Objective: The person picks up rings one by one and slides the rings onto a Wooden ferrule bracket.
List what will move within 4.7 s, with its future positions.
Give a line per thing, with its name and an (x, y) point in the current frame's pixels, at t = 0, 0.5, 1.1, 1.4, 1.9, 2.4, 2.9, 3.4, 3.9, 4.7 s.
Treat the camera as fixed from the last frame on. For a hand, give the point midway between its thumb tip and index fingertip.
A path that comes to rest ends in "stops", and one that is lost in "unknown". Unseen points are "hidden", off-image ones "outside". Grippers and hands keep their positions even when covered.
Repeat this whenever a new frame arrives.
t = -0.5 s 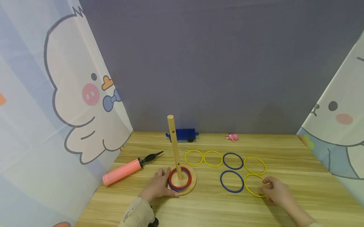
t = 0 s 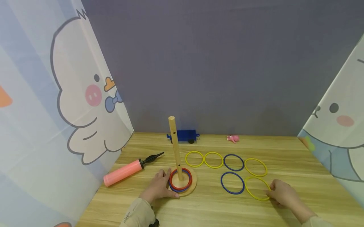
yellow plastic ring: (258, 189) (260, 196) (244, 196) (232, 192) (215, 188) (205, 185) (192, 179) (182, 161) (177, 140) (180, 135)
right hand: (273, 197) (276, 200) (259, 198) (245, 191) (227, 187) (216, 183) (204, 176) (195, 158) (192, 138) (193, 135)

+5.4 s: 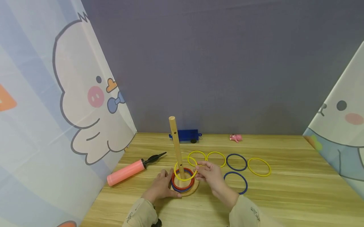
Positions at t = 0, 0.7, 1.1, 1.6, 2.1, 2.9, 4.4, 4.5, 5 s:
yellow plastic ring: (185, 169) (183, 179) (184, 183) stops
blue plastic ring: (235, 183) (235, 183) (235, 183) (235, 183) (235, 183) (237, 191) (240, 195) stops
right hand: (196, 168) (192, 178) (198, 181) (221, 183) (246, 186) (250, 193) stops

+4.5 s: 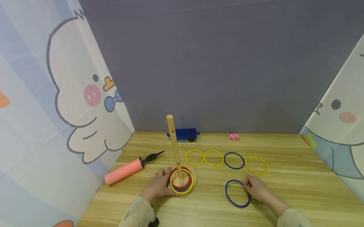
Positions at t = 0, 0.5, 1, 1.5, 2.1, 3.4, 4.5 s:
blue plastic ring: (238, 194) (237, 193) (237, 190) (228, 193) (213, 190) (192, 176) (179, 143)
right hand: (247, 191) (247, 191) (249, 190) (239, 191) (225, 190) (204, 180) (192, 149)

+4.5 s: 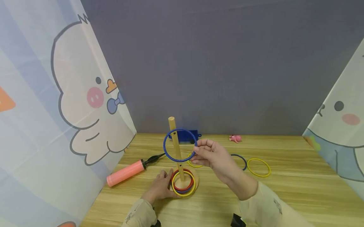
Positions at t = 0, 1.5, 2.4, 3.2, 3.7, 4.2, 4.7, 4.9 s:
blue plastic ring: (180, 145) (182, 168) (182, 179) stops
yellow plastic ring: (216, 160) (216, 160) (216, 160) (214, 168) (215, 173) (215, 174) (216, 188) (216, 188)
right hand: (194, 151) (192, 171) (205, 174) (221, 181) (225, 184) (225, 181) (226, 185) (225, 185)

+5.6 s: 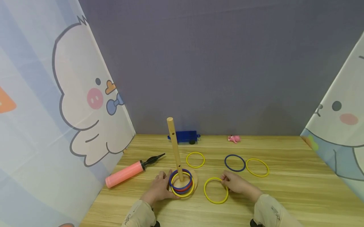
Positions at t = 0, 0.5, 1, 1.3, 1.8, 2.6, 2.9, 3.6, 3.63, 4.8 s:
yellow plastic ring: (216, 190) (213, 193) (203, 193) (196, 189) (187, 180) (184, 157) (183, 145) (180, 126) (180, 126) (181, 148)
right hand: (223, 186) (222, 191) (214, 194) (206, 190) (199, 179) (197, 156) (197, 145) (194, 125) (194, 125) (192, 148)

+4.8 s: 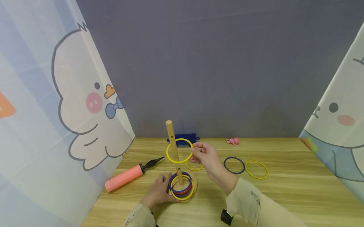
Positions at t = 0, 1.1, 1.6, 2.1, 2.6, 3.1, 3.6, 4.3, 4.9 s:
yellow plastic ring: (180, 151) (182, 182) stops
yellow plastic ring: (195, 163) (195, 163) (195, 163) (195, 162) (200, 167) (209, 173) (211, 185) (211, 187) (209, 188)
right hand: (190, 151) (191, 180) (200, 174) (202, 172) (208, 177) (221, 181) (223, 186) (221, 186) (220, 187)

